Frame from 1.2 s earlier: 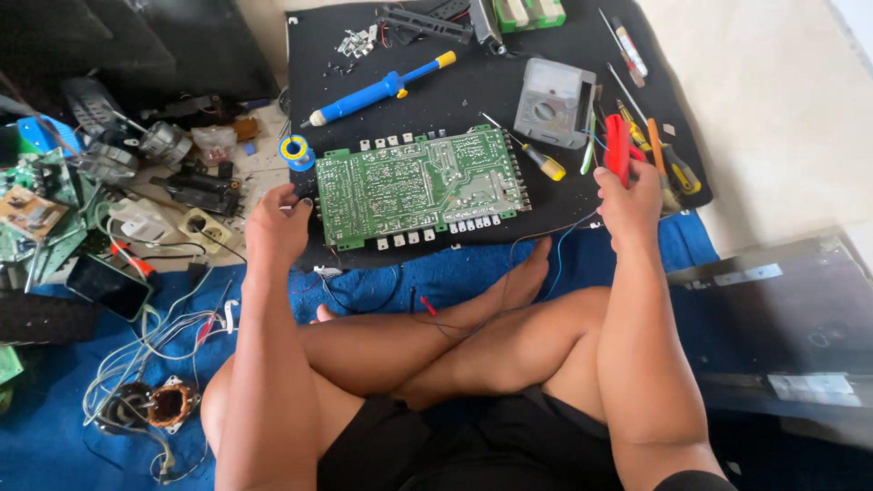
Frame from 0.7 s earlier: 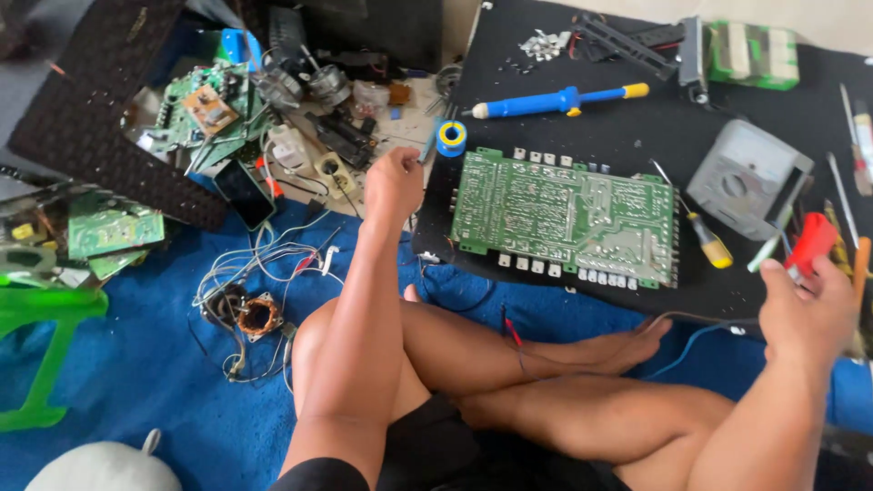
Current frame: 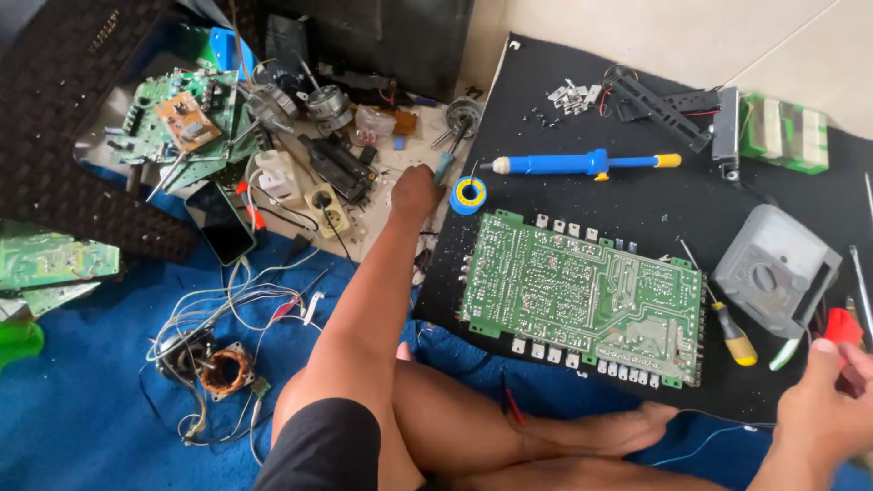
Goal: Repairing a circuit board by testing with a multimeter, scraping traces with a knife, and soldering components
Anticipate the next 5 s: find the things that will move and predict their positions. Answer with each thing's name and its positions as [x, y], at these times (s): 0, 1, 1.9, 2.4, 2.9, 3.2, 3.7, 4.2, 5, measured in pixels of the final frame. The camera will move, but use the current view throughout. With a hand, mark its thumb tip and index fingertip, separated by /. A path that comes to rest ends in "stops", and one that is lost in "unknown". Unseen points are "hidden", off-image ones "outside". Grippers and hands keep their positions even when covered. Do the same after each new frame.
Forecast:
light blue soldering iron: [445, 162] [760, 385] outside outside [850, 437] [790, 484] [839, 387] [756, 359] [700, 388]
blue and yellow desoldering pump: [584, 164] [584, 164] [596, 132] [502, 249] [452, 363] [580, 477] [540, 388] [503, 257] [560, 233]
large green circuit board: [584, 297] [584, 297] [584, 297] [584, 297] [584, 297] [584, 297] [584, 297] [604, 303] [595, 281]
red utility knife: [840, 331] [816, 340] stops
left hand: [441, 191]/[428, 185] [718, 442]/[690, 396] [574, 148]/[581, 133] [534, 294]/[516, 237] [484, 417]/[471, 359] outside/[582, 467] [556, 425]/[548, 375] [529, 285]/[507, 265] [555, 213]/[582, 215]
right hand: [828, 349]/[846, 344] [740, 449]/[803, 443] outside outside outside outside outside/[867, 402] [820, 406]/[785, 372] [725, 411]/[723, 396]

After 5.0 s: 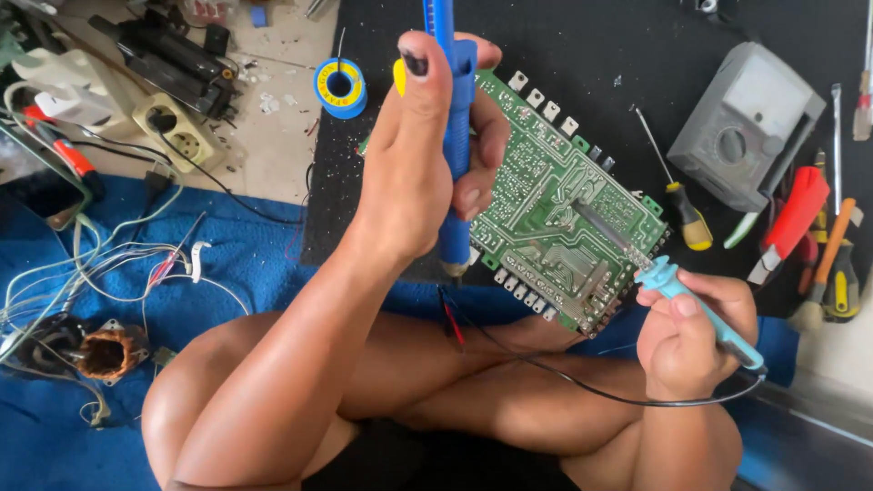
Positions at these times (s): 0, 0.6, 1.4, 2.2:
light blue soldering iron: [660, 278] [628, 268] [617, 259] [614, 259]
blue and yellow desoldering pump: [453, 95] [471, 73] [488, 84] [504, 89]
left hand: [418, 60]/[492, 53] [485, 111]/[467, 17] [519, 137]/[484, 38] [539, 151]/[497, 45]
right hand: [686, 305]/[687, 286] [652, 292]/[658, 273] [636, 282]/[643, 264] [635, 282]/[640, 264]

